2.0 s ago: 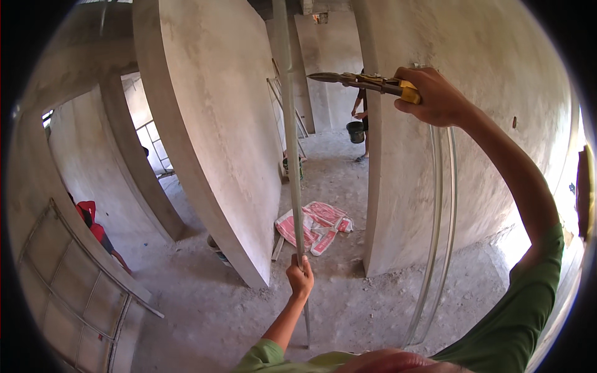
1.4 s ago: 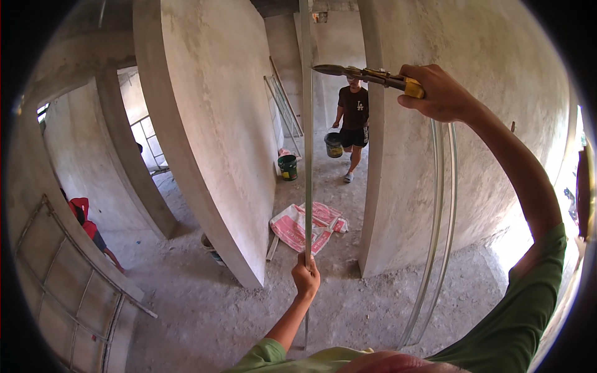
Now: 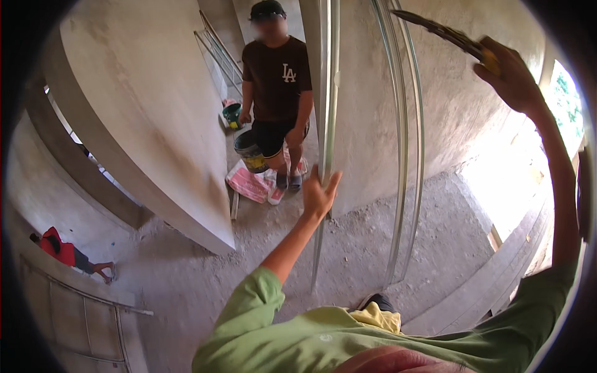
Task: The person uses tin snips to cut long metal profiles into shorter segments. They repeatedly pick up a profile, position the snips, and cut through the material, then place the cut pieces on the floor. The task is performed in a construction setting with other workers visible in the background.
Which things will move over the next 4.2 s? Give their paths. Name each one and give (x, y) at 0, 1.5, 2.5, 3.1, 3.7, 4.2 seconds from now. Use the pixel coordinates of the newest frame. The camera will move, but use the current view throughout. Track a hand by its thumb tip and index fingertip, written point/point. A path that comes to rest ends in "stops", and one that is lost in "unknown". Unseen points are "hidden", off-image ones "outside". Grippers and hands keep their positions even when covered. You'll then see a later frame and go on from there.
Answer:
yellow-handled tin snips: (452, 36) (414, 9) (435, 14) (501, 25) (516, 32) (510, 29)
long metal profile: (327, 140) (358, 64) stops
long metal profile: (402, 140) (395, 72) (410, 71) (465, 85) (484, 84) (478, 82)
left hand: (338, 171)/(331, 172) (396, 84)/(387, 78) (415, 90)/(409, 81) (470, 106)/(465, 104) (486, 79)/(487, 89) (478, 76)/(482, 89)
right hand: (480, 64)/(483, 43) (430, 17)/(436, 11) (456, 24)/(458, 17) (525, 42)/(525, 37) (535, 46)/(535, 41) (531, 51)/(528, 39)

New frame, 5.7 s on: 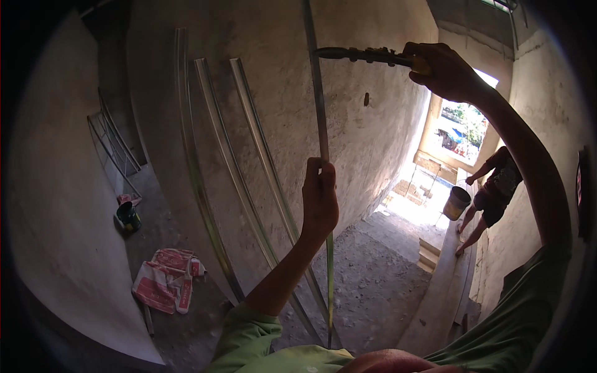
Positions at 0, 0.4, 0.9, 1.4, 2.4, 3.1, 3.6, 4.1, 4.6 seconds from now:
yellow-handled tin snips: (381, 57) (384, 58) (416, 96) (404, 119) (275, 63) (291, 56) (311, 47) stops
long metal profile: (326, 168) (329, 172) (225, 205) (217, 211) (211, 200) stops
long metal profile: (238, 186) (238, 186) (238, 186) (238, 186) (259, 181) (271, 183) (285, 182) (283, 184) (285, 188)
left hand: (329, 165)/(332, 175) (331, 167)/(335, 178) (199, 159)/(222, 161) (191, 132)/(187, 141) (260, 173)/(261, 175) (274, 176)/(274, 180) (287, 178)/(285, 183) stops
right hand: (412, 73)/(414, 60) (415, 84)/(413, 63) (448, 112)/(449, 101) (432, 127)/(432, 112) (304, 66)/(308, 56) (323, 61)/(323, 50) (342, 51)/(342, 42) (345, 51)/(347, 40) (342, 50)/(347, 43)

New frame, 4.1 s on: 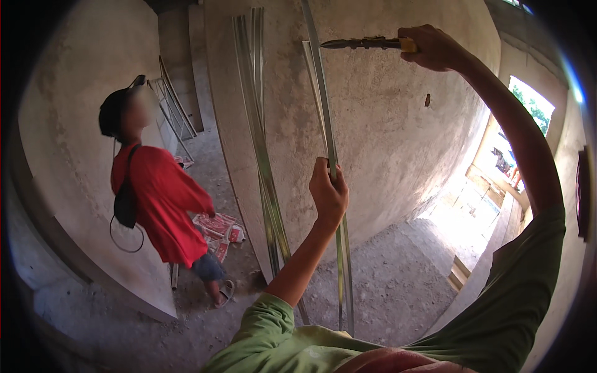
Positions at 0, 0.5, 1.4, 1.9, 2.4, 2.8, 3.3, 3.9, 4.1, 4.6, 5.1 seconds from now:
yellow-handled tin snips: (377, 43) (374, 43) (431, 103) (433, 96) (419, 60) (414, 70) (419, 68) (415, 65) (410, 64) (389, 63) (373, 116)
long metal profile: (334, 168) (335, 172) (304, 166) stops
long metal profile: (343, 214) (343, 214) (343, 214) (357, 172) (373, 169) (373, 160) (372, 169) (368, 171) (368, 171) (351, 169) (306, 189)
left hand: (338, 166)/(333, 169) (339, 168)/(336, 172) (309, 138)/(299, 124) (356, 163)/(354, 153) (377, 176)/(371, 159) (377, 175)/(373, 161) (375, 178)/(374, 165) (374, 182)/(372, 171) (374, 184)/(370, 171) (350, 171)/(351, 171) (296, 146)/(294, 154)
right hand: (405, 53)/(408, 43) (402, 53)/(408, 46) (466, 104)/(457, 88) (466, 99)/(458, 84) (452, 79)/(450, 65) (444, 82)/(444, 71) (453, 83)/(455, 75) (442, 79)/(445, 69) (438, 76)/(440, 68) (424, 75)/(422, 62) (395, 125)/(397, 111)

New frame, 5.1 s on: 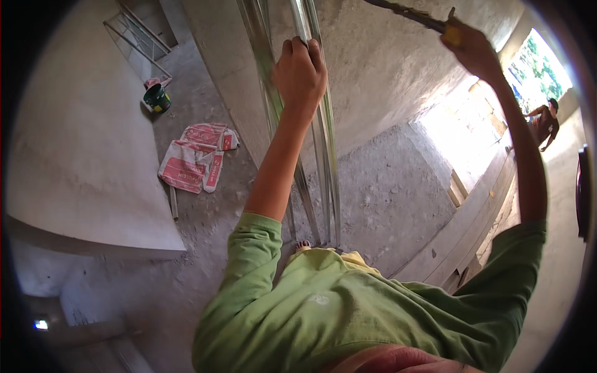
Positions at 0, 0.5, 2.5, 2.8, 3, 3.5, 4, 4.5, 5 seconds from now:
yellow-handled tin snips: (418, 16) (394, 53) (395, 226) (396, 226) (393, 223) (378, 211) (352, 113) (365, 138) (358, 94)
long metal profile: (271, 98) (271, 98) hidden hidden (268, 143) (315, 104) (290, 78) (279, 65) (248, 94)
long metal profile: (271, 98) (271, 98) hidden hidden (266, 142) (312, 104) (288, 78) (277, 65) (247, 93)
long metal profile: (317, 112) (317, 101) (300, 177) (300, 177) (300, 177) (300, 177) (307, 90) (320, 71) (323, 80)
long metal profile: (322, 93) (339, 88) (305, 177) (305, 177) (305, 177) (305, 177) (316, 91) (325, 72) (330, 81)
left hand: (314, 40)/(309, 51) (315, 20)/(336, 53) unknown
right hand: (448, 35)/(450, 20) (368, 75)/(366, 75) (384, 239)/(387, 240) (385, 240)/(387, 241) (386, 239)/(389, 238) (370, 227)/(374, 224) (338, 139)/(346, 126) (342, 177)/(348, 168) (339, 124)/(344, 119)

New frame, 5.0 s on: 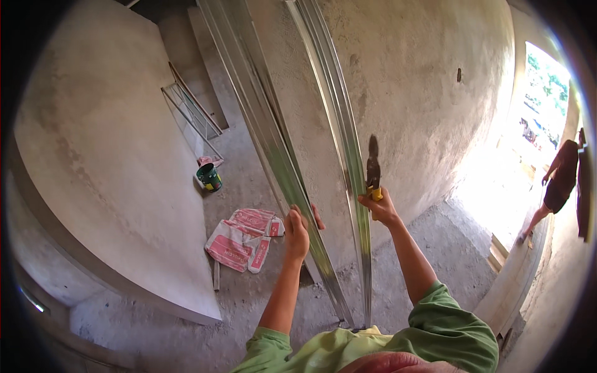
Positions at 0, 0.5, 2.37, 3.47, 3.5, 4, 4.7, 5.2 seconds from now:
yellow-handled tin snips: (373, 171) (362, 185) (445, 301) (417, 271) (413, 269) (407, 272) (406, 278) (408, 286)
long metal profile: (282, 173) (279, 171) (368, 239) (349, 197) (346, 198) (356, 206) (417, 232) (407, 238)
left hand: (294, 209)/(310, 207) (283, 212)/(310, 208) (358, 181)/(351, 174) (357, 217)/(341, 223) (357, 213)/(344, 219) (379, 229)/(367, 227) (449, 287)/(427, 268) (429, 274)/(409, 259)
right hand: (360, 199)/(364, 194) (357, 205)/(360, 193) (429, 305)/(433, 301) (417, 291)/(415, 284) (416, 290)/(414, 284) (413, 289)/(410, 284) (411, 291)/(408, 288) (414, 297)/(397, 287)

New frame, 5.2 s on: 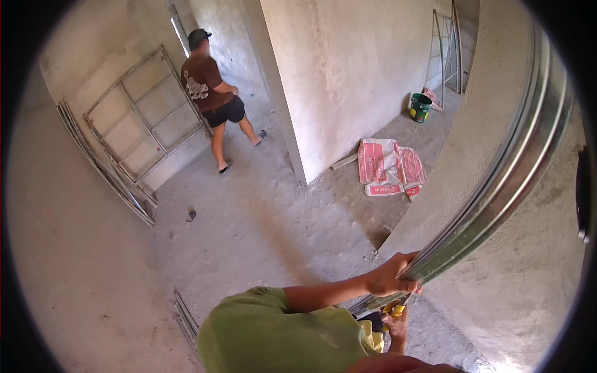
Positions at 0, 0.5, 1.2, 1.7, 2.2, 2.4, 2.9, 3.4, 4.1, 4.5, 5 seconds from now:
yellow-handled tin snips: (397, 309) (381, 281) (342, 275) (296, 272) (343, 241) (354, 220) (369, 199) (396, 180) (446, 181) (468, 181) (487, 168)
long metal profile: (457, 238) (396, 194) (350, 171) (300, 185) (242, 160) (227, 149) (262, 125) (339, 98) (407, 59) (444, 41) (458, 43)
left hand: (416, 290)/(431, 266) (406, 258)/(408, 234) (351, 252)/(343, 216) (255, 254)/(248, 223) (241, 215)/(248, 206) (241, 184)/(247, 183) (289, 161)/(287, 162) (343, 155)/(342, 154) (402, 93)/(401, 94) (448, 56)/(447, 56) (465, 53)/(465, 54)
right hand: (382, 318)/(395, 298) (358, 290)/(377, 271) (317, 283)/(331, 264) (279, 278)/(287, 264) (330, 249)/(333, 250) (344, 234)/(347, 235) (361, 207)/(364, 213) (391, 181)/(392, 186) (427, 192)/(427, 195) (463, 179)/(462, 183) (483, 165)/(482, 169)

